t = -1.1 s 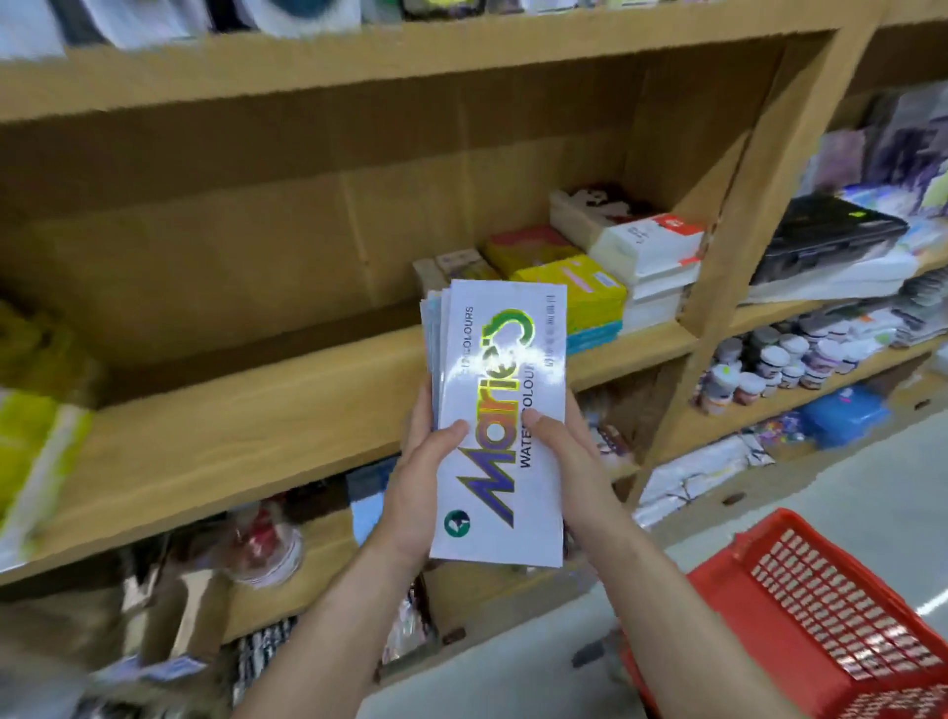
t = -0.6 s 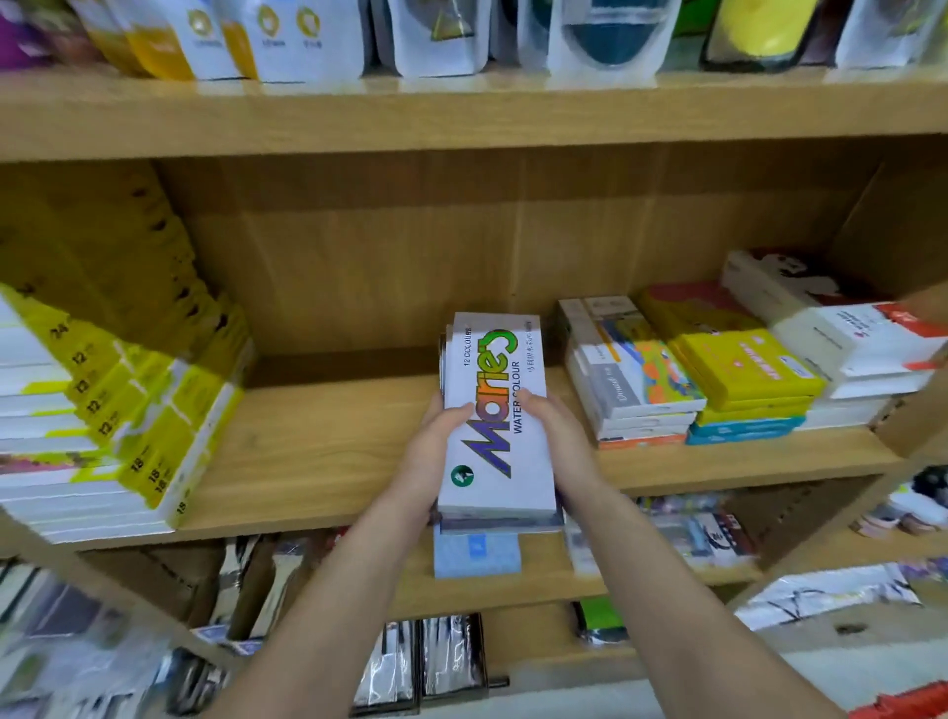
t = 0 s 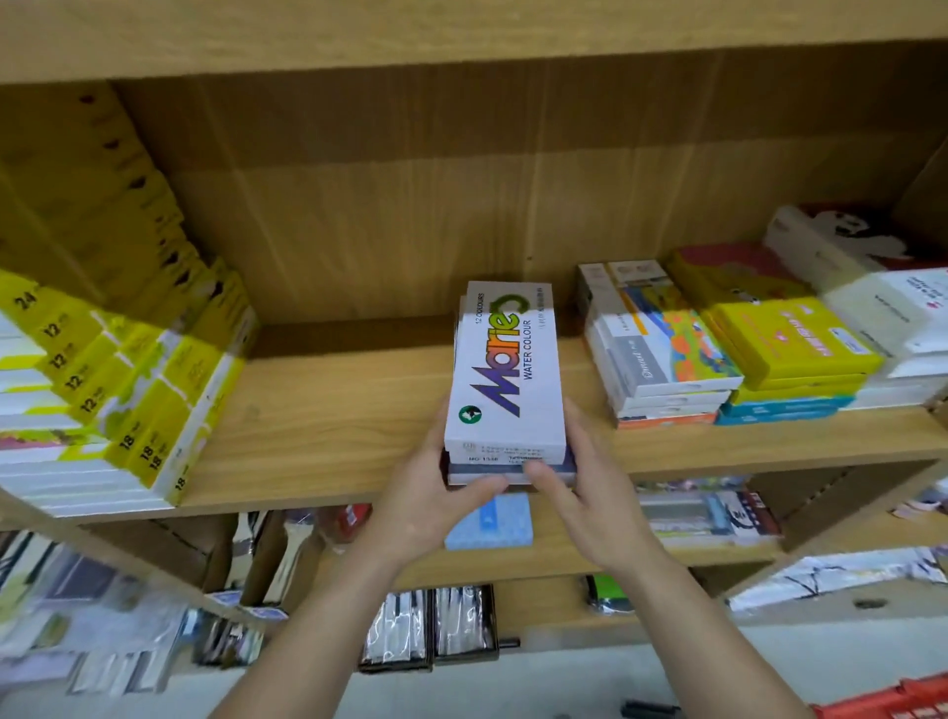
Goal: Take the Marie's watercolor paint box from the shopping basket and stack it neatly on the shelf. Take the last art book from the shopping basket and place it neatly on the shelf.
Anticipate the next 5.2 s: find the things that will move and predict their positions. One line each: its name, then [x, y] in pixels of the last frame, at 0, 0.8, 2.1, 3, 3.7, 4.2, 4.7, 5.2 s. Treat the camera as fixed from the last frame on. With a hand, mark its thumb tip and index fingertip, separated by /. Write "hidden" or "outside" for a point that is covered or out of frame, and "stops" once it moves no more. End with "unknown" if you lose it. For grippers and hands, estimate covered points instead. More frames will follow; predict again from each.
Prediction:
stack of white Marie's watercolor boxes: [507, 375] [571, 330] hidden hidden [567, 337] stops
art book with colorful abstract cover: hidden hidden outside outside [740, 629] [355, 499] [363, 399] [364, 377]
left hand: [499, 481]/[478, 417] [561, 425]/[534, 346] outside/[828, 693] outside/[842, 696] [628, 571]/[622, 599] [299, 539]/[253, 482] [349, 453]/[303, 394] [347, 428]/[308, 388]
right hand: [525, 453]/[548, 385] [612, 428]/[629, 419] outside outside [890, 666]/[900, 642] [445, 507]/[443, 475] [373, 456]/[431, 389] [393, 438]/[429, 378]

